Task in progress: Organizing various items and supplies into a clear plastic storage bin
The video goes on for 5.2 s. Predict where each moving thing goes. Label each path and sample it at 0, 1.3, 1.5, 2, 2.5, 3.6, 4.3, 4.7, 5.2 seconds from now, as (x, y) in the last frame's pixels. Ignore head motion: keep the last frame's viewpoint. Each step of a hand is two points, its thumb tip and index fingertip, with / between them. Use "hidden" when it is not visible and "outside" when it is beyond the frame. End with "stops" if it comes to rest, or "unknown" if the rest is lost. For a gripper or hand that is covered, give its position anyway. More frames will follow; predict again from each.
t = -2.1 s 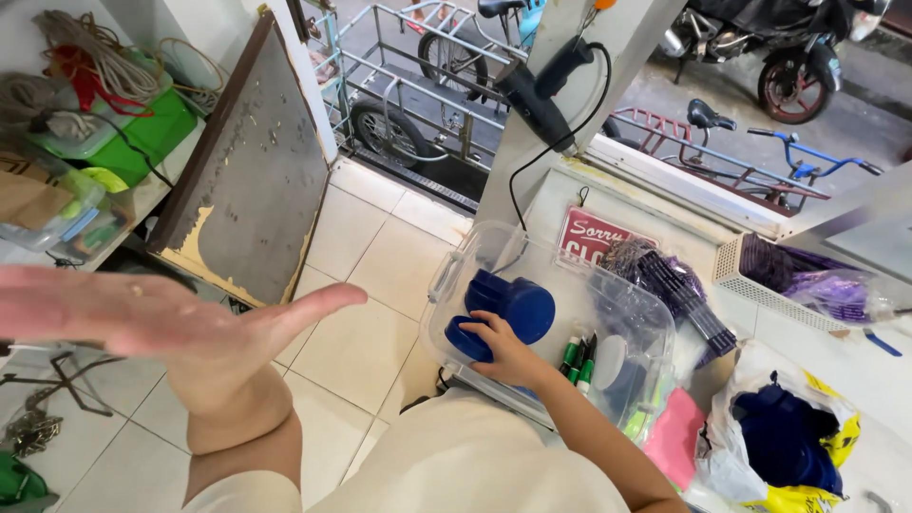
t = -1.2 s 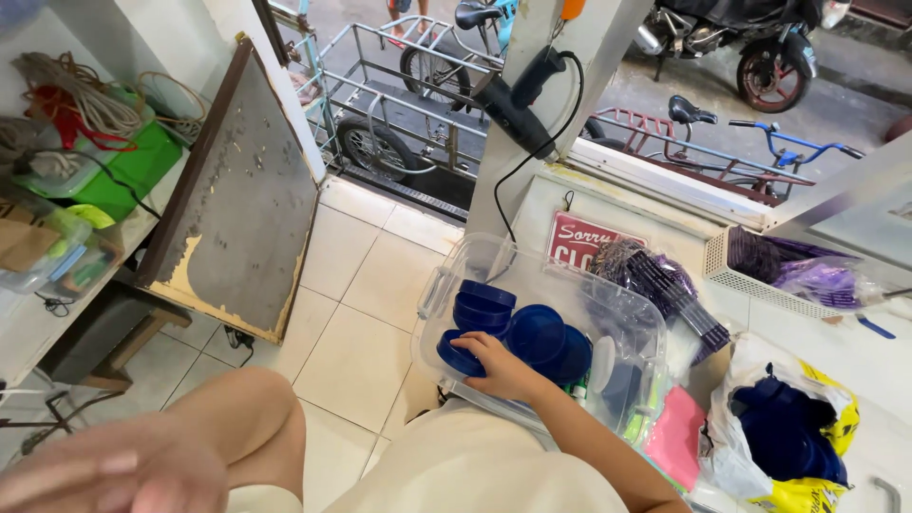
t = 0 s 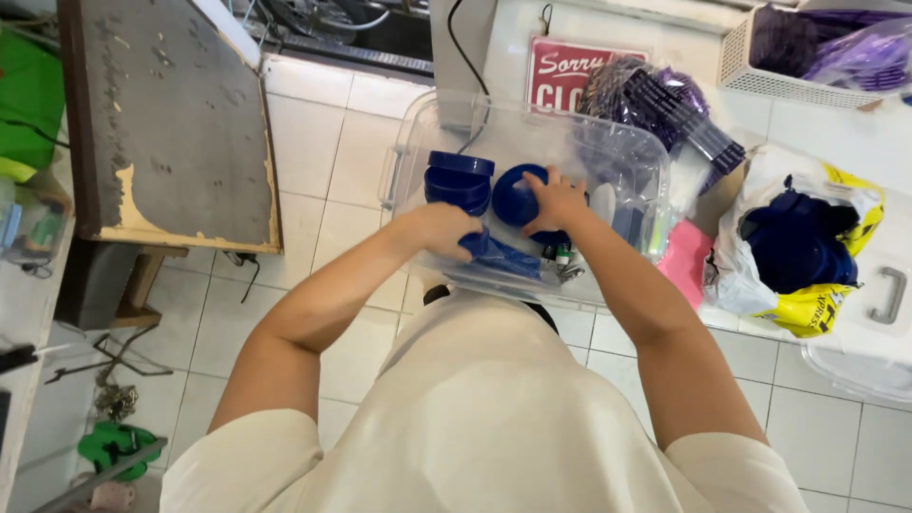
clear plastic storage bin: (527, 200) (527, 200) (527, 200) (527, 200) (527, 200) (508, 204) (526, 202) stops
round blue lid: (522, 194) (481, 152) (487, 148) (464, 167) hidden hidden hidden hidden hidden
round blue lid: (553, 228) (553, 228) (551, 208) (546, 213) (463, 159) hidden hidden hidden hidden
short stack of blue lids: hidden hidden hidden hidden hidden (840, 250) (473, 191) (442, 148) (407, 129)
round blue lid: hidden hidden hidden hidden hidden hidden (511, 263) (501, 229) (465, 245)
left hand: (470, 264)/(482, 232) (470, 201)/(486, 157) (454, 211)/(491, 155) (495, 215)/(503, 205) (487, 229)/(492, 223) (385, 167)/(381, 153) (456, 172)/(447, 150) (427, 155)/(411, 99) (381, 133)/(359, 85)
right hand: (519, 238)/(525, 174) (506, 181)/(497, 191) (534, 205)/(548, 178) (558, 197)/(558, 187) (486, 211)/(466, 173) (871, 270)/(903, 241) (503, 222)/(484, 206) (522, 204)/(507, 193) (491, 210)/(485, 200)

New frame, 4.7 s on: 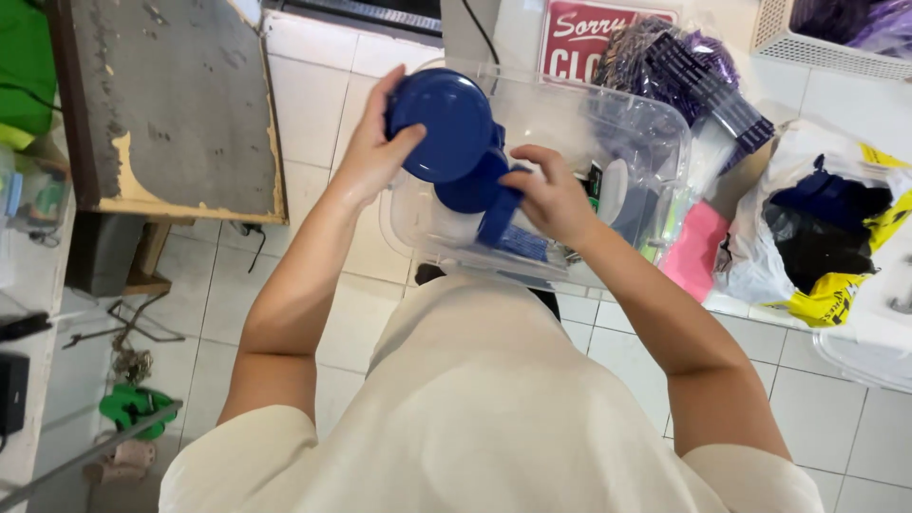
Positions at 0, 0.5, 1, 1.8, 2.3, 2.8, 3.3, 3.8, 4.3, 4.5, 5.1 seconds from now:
short stack of blue lids: (439, 124) (403, 102) (430, 149) (389, 152) (438, 157) (442, 190) hidden hidden hidden hidden hidden
round blue lid: (500, 211) (463, 226) (503, 216) (519, 183) (525, 180) (538, 133) (442, 206) (440, 194) (469, 186) (470, 193) (496, 203)
left hand: (423, 131)/(406, 69) (374, 106)/(351, 53) (402, 149)/(384, 85) (364, 150)/(355, 90) (415, 155)/(421, 99) (437, 189)/(457, 146) (446, 156)/(449, 133) (439, 192)/(456, 130) (459, 236)/(498, 179) (474, 236)/(492, 183) (501, 240)/(500, 182)
right hand: (523, 185)/(507, 173) (491, 190)/(485, 179) (511, 182)/(513, 165) (528, 160)/(519, 135) (532, 173)/(537, 148) (550, 151)/(562, 128) (467, 224)/(462, 203) (456, 194)/(490, 148) (544, 197)/(561, 151) (772, 195)/(787, 182) (800, 204)/(841, 181)

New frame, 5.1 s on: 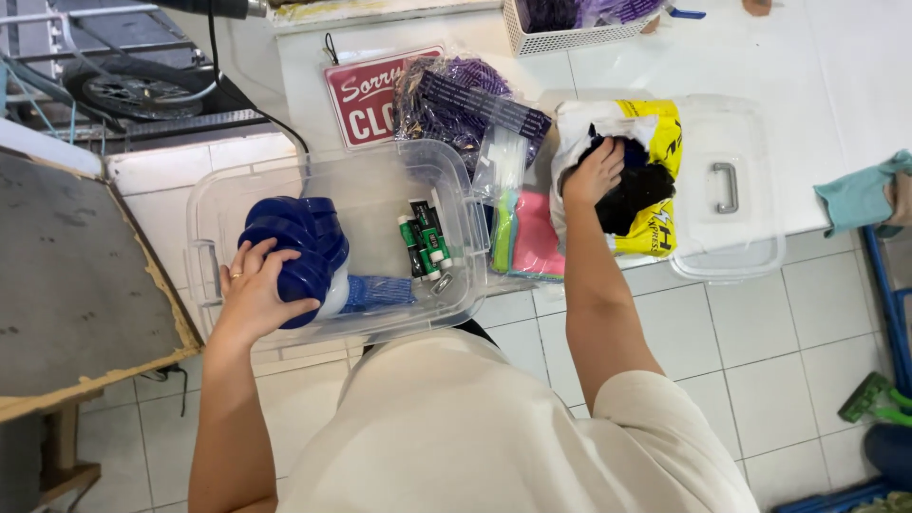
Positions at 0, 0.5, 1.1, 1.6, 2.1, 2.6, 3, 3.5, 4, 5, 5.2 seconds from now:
round blue lid: (282, 285) (277, 285) (261, 295) (248, 316) (243, 299) (180, 341) stops
tall stack of blue lids: hidden (642, 170) (645, 188) (351, 194) (368, 170) (289, 185) (219, 226) (237, 230) (240, 231) (273, 228) (276, 226)
white and yellow courier bag: (621, 177) (636, 173) (575, 207) stops
left hand: (319, 309)/(298, 257) (310, 305)/(283, 246) (296, 308)/(274, 244) (264, 321)/(268, 263) (259, 295)/(269, 252) (202, 242)/(217, 206) (198, 242)/(177, 197) (236, 234)/(218, 207) (264, 259)/(243, 222) (238, 246)/(206, 220) (302, 283)/(280, 231)
right hand: (593, 162)/(608, 134) (621, 169)/(650, 149) (677, 159)/(673, 137) (390, 173)/(388, 149) (404, 168)/(404, 150) (336, 198)/(345, 154) (287, 245)/(252, 234) (276, 229)/(293, 192) (296, 270)/(303, 210) (343, 203)/(367, 214) (348, 246)/(357, 222)

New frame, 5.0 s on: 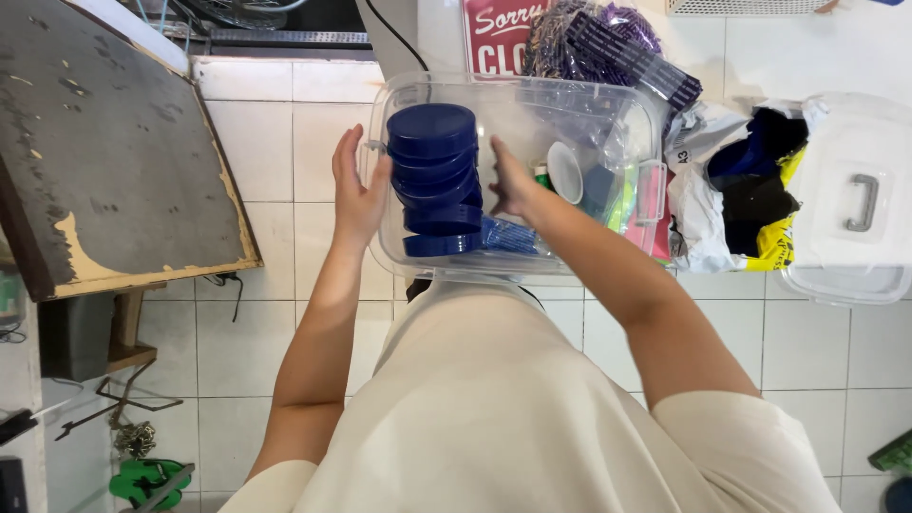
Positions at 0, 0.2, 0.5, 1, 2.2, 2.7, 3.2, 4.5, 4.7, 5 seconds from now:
tall stack of blue lids: (432, 150) (433, 149) (442, 128) (436, 122) (429, 131) (428, 132) (443, 136) (435, 162) (420, 172) (420, 168)
round blue lid: hidden hidden hidden hidden (462, 186) (498, 169) (498, 169) (498, 169) (531, 169) (516, 178)
left hand: (396, 163)/(368, 129) (447, 213)/(444, 154) (436, 158)/(437, 130) (444, 199)/(449, 169) (447, 242)/(448, 209) (386, 165)/(416, 146) (421, 145)/(422, 143) (433, 159)/(429, 127) (477, 232)/(471, 185) (467, 241)/(468, 202)
right hand: (488, 138)/(495, 156) (489, 184)/(493, 161) (480, 230)/(465, 200) (469, 145)/(478, 117) (465, 176)/(483, 142) (471, 201)/(447, 163) (478, 217)/(451, 186) (456, 145)/(455, 131) (490, 152)/(482, 134) (525, 170)/(538, 154)

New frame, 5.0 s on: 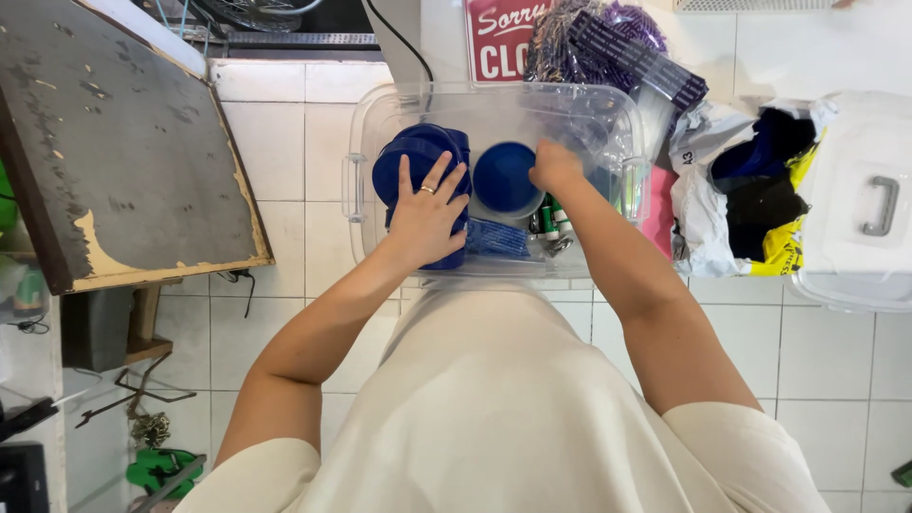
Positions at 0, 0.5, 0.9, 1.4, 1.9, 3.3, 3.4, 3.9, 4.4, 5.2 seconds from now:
clear plastic storage bin: (496, 182) (496, 182) (496, 182) (496, 182) (496, 182) (540, 186) (535, 180) (520, 182) stops
tall stack of blue lids: (419, 167) (408, 178) (412, 171) (417, 169) (408, 169) (402, 167) (402, 167) (402, 167) (443, 176) (449, 162)
round blue lid: (506, 177) (401, 157) (399, 170) (408, 164) (398, 167) (389, 162) (389, 162) (389, 162) (427, 166) (432, 153)
pack of pink and green cloths: (653, 209) (653, 209) (653, 209) (653, 209) (653, 209) (653, 209) (653, 209) (653, 209) (653, 209) (716, 194)
white and yellow courier bag: (745, 185) (745, 185) (745, 185) (745, 185) (745, 185) (745, 185) (745, 185) (745, 185) (780, 173) (825, 172)
green and black tubes: (551, 217) (551, 217) (551, 217) (551, 217) (551, 217) (551, 217) (551, 217) (551, 217) (551, 217) (593, 187)
left hand: (465, 240)/(466, 201) (467, 268)/(463, 217) (449, 225)/(444, 172) (420, 218)/(391, 164) (413, 221)/(378, 173) (495, 211)/(497, 195) (469, 213)/(476, 193) (515, 211)/(519, 189) (484, 160)/(480, 127) (562, 205)/(542, 190)
right hand: (528, 171)/(542, 154) (463, 173)/(446, 148) (503, 163)/(506, 141) (500, 151)/(503, 139) (461, 158)/(452, 125) (646, 205)/(655, 196) (624, 230)/(636, 232) (712, 165)/(711, 148) (720, 201)/(710, 182) (676, 226)/(678, 193)

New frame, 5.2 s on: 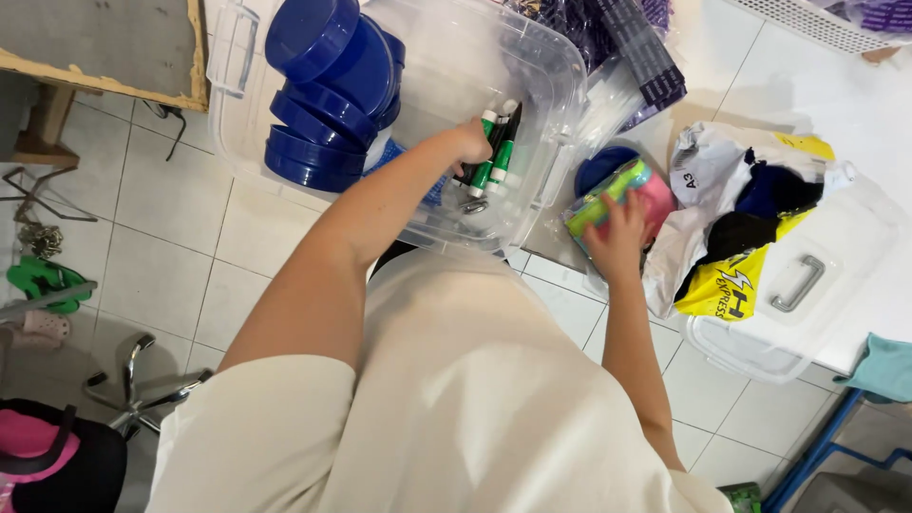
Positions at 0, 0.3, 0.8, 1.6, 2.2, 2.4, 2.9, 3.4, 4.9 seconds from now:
bundle of black combs in plastic wrap: (641, 57) (641, 57) (641, 57) (634, 59) (461, 134) (449, 124) (465, 159) (440, 134) (477, 146)
pack of pink and green cloths: (621, 208) (645, 225) stops
green and black tubes: (490, 148) (494, 149) (505, 142) (521, 181) stops
small blue packet: (399, 160) (424, 185) (440, 195) stops
left hand: (481, 160)/(473, 135) (422, 187)/(428, 173) (497, 196)/(476, 178) (514, 92)/(527, 80) (503, 143)/(465, 94) (481, 140)/(433, 75) (491, 157)/(475, 94) (469, 123)/(439, 102) (506, 137)/(479, 108)
right hand: (579, 226)/(595, 193) (523, 243)/(566, 185) (521, 251)/(563, 193) (632, 102)/(645, 92) (495, 221)/(496, 172) (500, 169)/(522, 111) (499, 54)/(476, 45) (503, 87)/(488, 65) (552, 89)/(540, 71)

